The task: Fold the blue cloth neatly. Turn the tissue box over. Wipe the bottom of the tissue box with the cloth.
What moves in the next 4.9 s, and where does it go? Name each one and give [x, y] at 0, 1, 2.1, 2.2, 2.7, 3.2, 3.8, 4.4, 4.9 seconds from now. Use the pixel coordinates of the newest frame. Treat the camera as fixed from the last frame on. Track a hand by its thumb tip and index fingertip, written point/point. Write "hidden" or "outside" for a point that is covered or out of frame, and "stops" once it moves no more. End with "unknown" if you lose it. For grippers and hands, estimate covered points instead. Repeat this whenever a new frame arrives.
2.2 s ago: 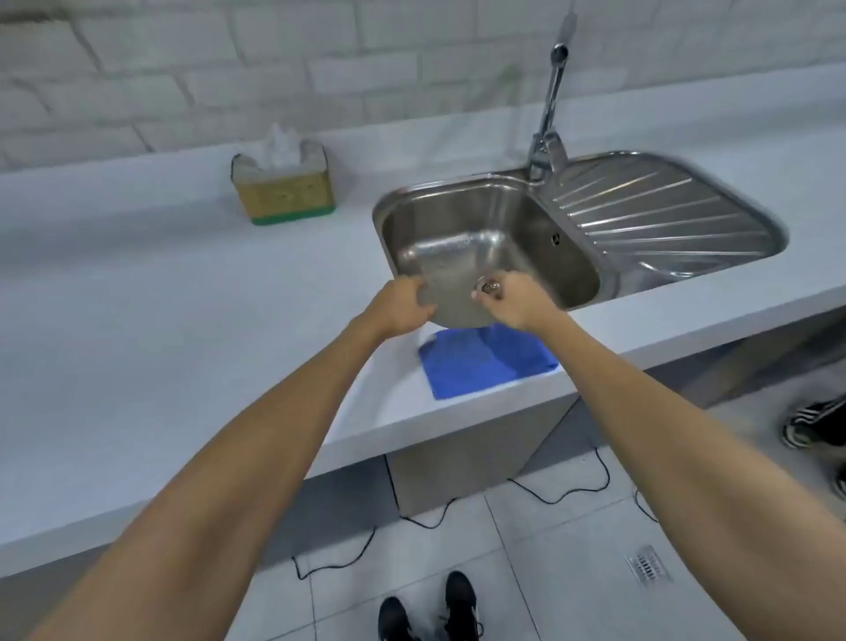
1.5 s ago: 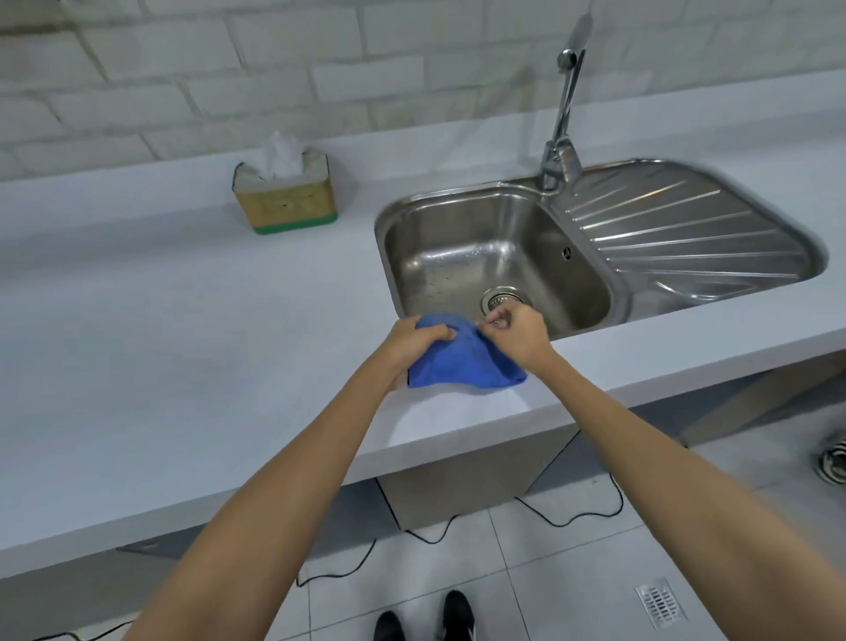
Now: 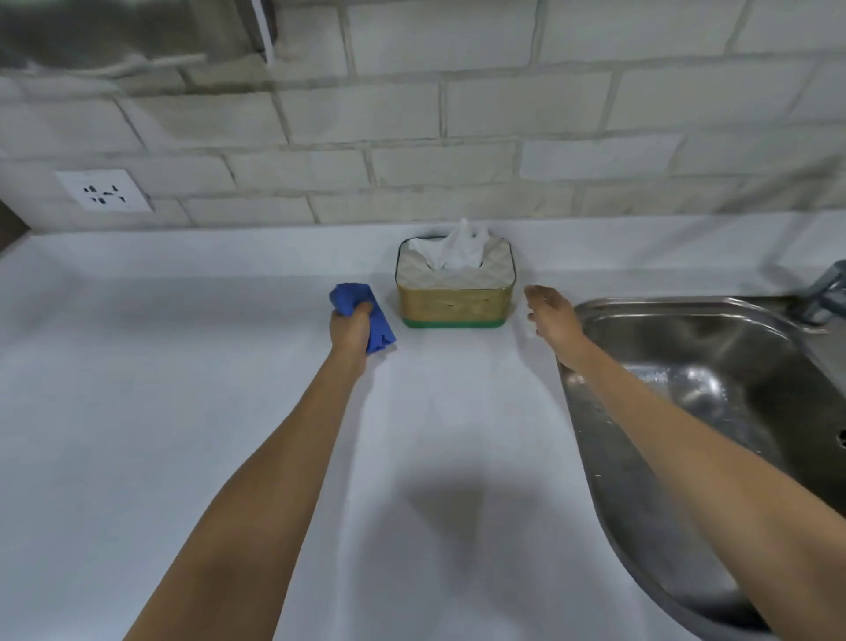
blue cloth: [365, 317] [384, 408] [390, 470] [391, 461] [391, 447] [407, 475] [437, 434] [444, 479] [438, 479]
tan and green tissue box: [456, 284] [484, 405] [507, 478] [507, 471] [506, 457] [508, 459] [512, 443] [505, 441] [503, 441]
left hand: [373, 305]/[368, 307] [393, 378]/[399, 397] [403, 426]/[395, 458] [405, 418]/[398, 450] [411, 407]/[402, 434] [394, 433]/[407, 415] [443, 423]/[409, 376] [467, 488]/[450, 429] [464, 506]/[468, 448]
right hand: [525, 285]/[528, 290] [562, 392]/[555, 388] [605, 445]/[594, 411] [600, 436]/[590, 423] [563, 543]/[576, 396] [569, 524]/[568, 395] [566, 508]/[564, 396] stops

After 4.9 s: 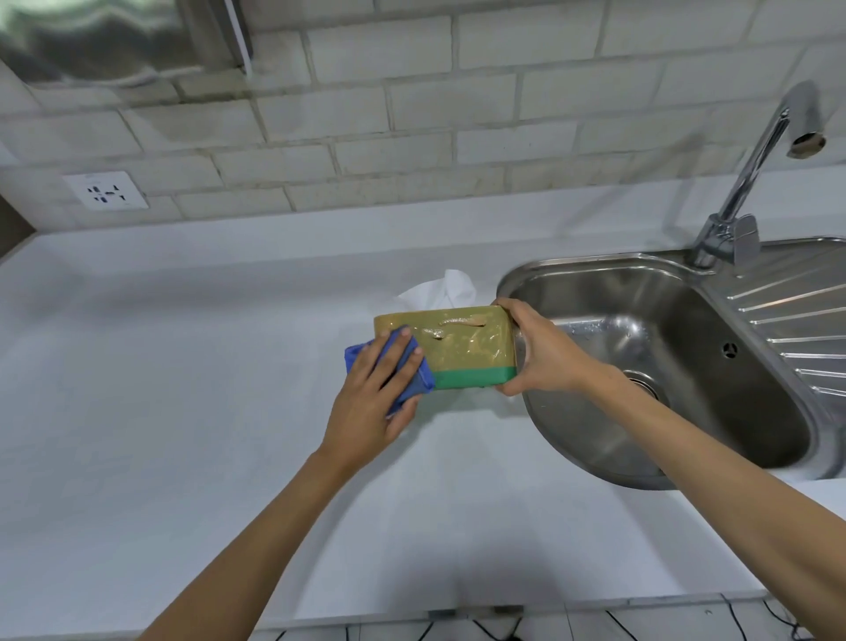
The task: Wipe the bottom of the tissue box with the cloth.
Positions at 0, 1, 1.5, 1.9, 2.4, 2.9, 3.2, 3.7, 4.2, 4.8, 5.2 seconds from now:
blue cloth: [393, 367] [399, 359] [414, 360] [431, 350] [437, 359] [439, 359] [453, 335] [456, 332] [472, 337] [457, 338] [433, 351]
left hand: [415, 389]/[417, 350] [415, 374]/[400, 328] [442, 384]/[433, 342] [466, 374]/[455, 336] [466, 386]/[460, 344] [465, 383]/[461, 343] [487, 351]/[475, 317] [492, 348]/[478, 311] [504, 354]/[495, 319] [492, 352]/[477, 321] [463, 365]/[452, 333]

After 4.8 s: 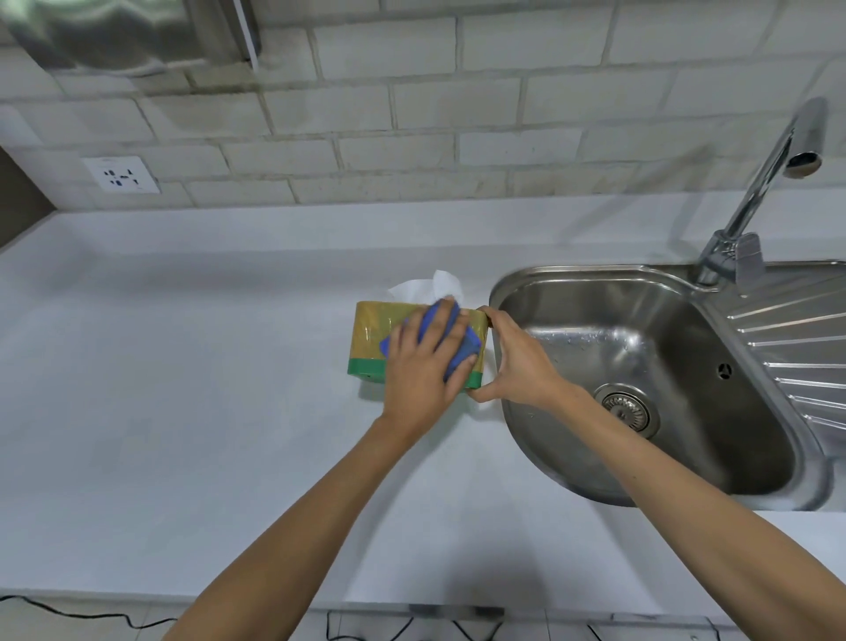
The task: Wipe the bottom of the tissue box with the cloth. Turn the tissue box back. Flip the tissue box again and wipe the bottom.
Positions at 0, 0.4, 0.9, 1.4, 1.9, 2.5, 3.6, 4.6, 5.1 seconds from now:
blue cloth: [434, 338] [410, 350] [349, 357] [347, 399] [371, 435] [383, 389] [360, 386] [335, 370] [346, 365]
tan and green tissue box: [418, 344] [418, 345] [416, 352] [414, 367] [414, 363] [424, 349] [425, 346] [420, 360] [425, 359]
left hand: [466, 354]/[456, 324] [436, 365]/[431, 333] [339, 335]/[345, 341] [342, 361]/[351, 382] [369, 387]/[385, 419] [412, 374]/[403, 379] [363, 350]/[366, 364] [362, 327]/[352, 362] [339, 318]/[358, 354]
right hand: [466, 391]/[469, 320] [463, 394]/[469, 318] [458, 405]/[464, 325] [437, 432]/[490, 342] [494, 351]/[509, 319] [533, 314]/[535, 302] [489, 309]/[476, 318] [478, 312]/[490, 340] [476, 314]/[454, 335]

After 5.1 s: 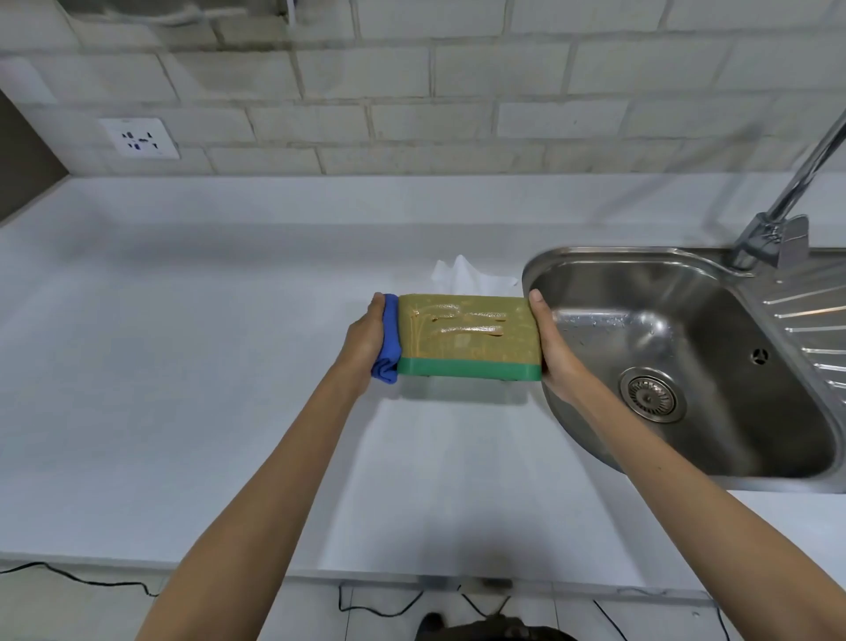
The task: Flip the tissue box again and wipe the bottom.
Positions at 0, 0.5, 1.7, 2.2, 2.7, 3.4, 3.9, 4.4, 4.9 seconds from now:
blue cloth: [387, 340] [402, 307] [422, 321] [421, 314] [424, 320] [468, 337] [472, 353] [481, 345] [454, 327]
tan and green tissue box: [468, 336] [472, 333] [472, 333] [466, 334] [465, 334] [460, 332] [459, 330] [458, 321] [461, 322]
left hand: [380, 291]/[398, 329] [401, 278]/[390, 273] [435, 343]/[432, 309] [433, 332]/[431, 299] [437, 342]/[437, 308] [494, 364]/[495, 331] [496, 376]/[495, 340] [512, 348]/[487, 315] [482, 324]/[458, 298]
right hand: [525, 290]/[495, 312] [513, 302]/[488, 310] [517, 293]/[491, 314] [513, 295]/[490, 317] [510, 296]/[490, 317] [509, 296]/[488, 317] stops

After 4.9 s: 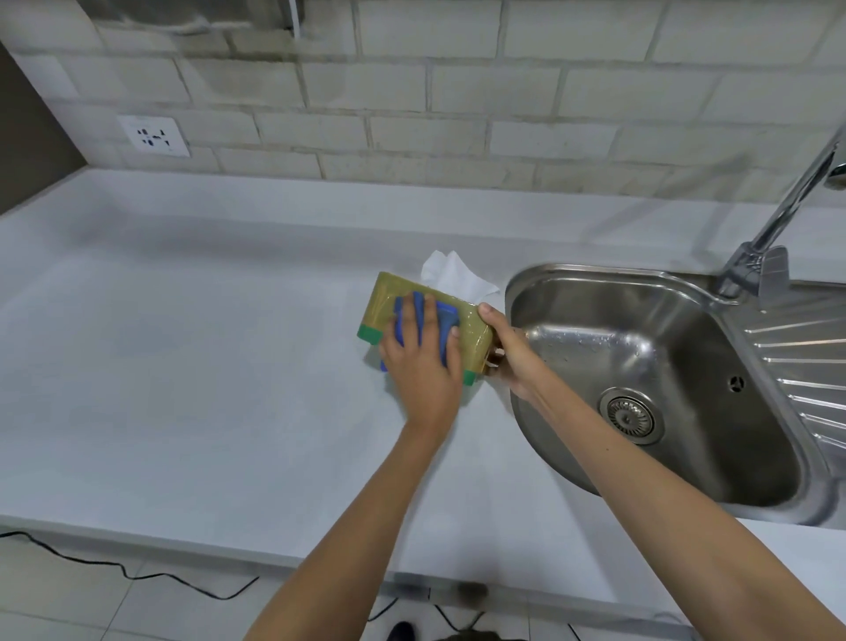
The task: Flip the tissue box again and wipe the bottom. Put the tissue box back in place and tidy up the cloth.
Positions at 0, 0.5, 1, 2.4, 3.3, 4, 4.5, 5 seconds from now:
blue cloth: [423, 330] [460, 350] [360, 310] [456, 411] [553, 392] [622, 518] [618, 533] [619, 538]
left hand: [449, 330]/[429, 303] [476, 367]/[472, 330] [363, 307]/[354, 308] [454, 371]/[492, 398] [564, 362]/[573, 384] [554, 483]/[557, 486] [546, 479]/[522, 459] [402, 353]/[381, 347]
right hand: [475, 309]/[475, 331] [470, 307]/[469, 328] [461, 321]/[485, 313] [492, 396]/[492, 409] [615, 338]/[617, 348] [676, 518]/[686, 494] [668, 484]/[677, 462] [531, 351]/[531, 338]

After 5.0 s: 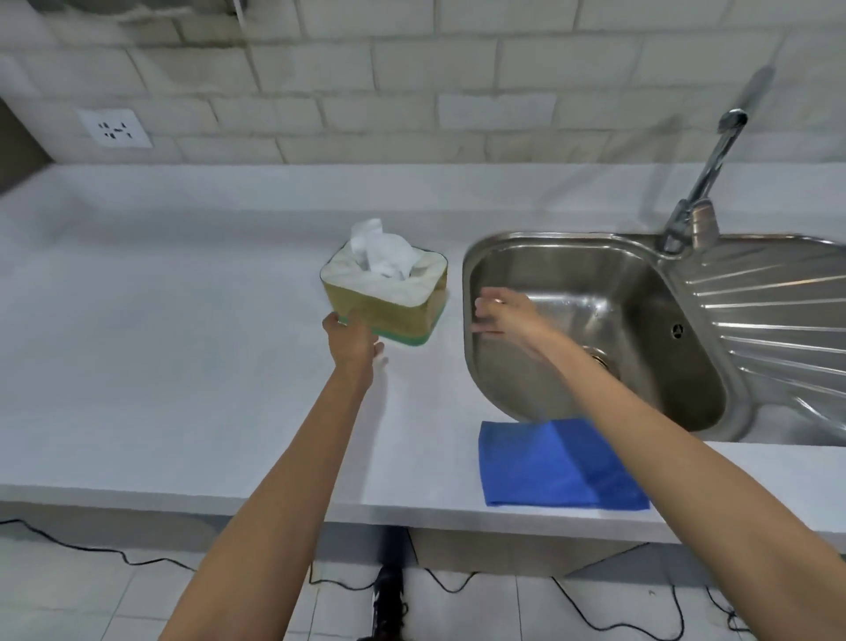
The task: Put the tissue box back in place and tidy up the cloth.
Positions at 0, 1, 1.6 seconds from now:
tan and green tissue box: [385, 293] [379, 220] [383, 207]
left hand: [357, 314]/[340, 312] [325, 209]/[344, 223] [330, 192]/[344, 204]
right hand: [475, 304]/[479, 295] [418, 211]/[414, 212] [420, 193]/[420, 200]

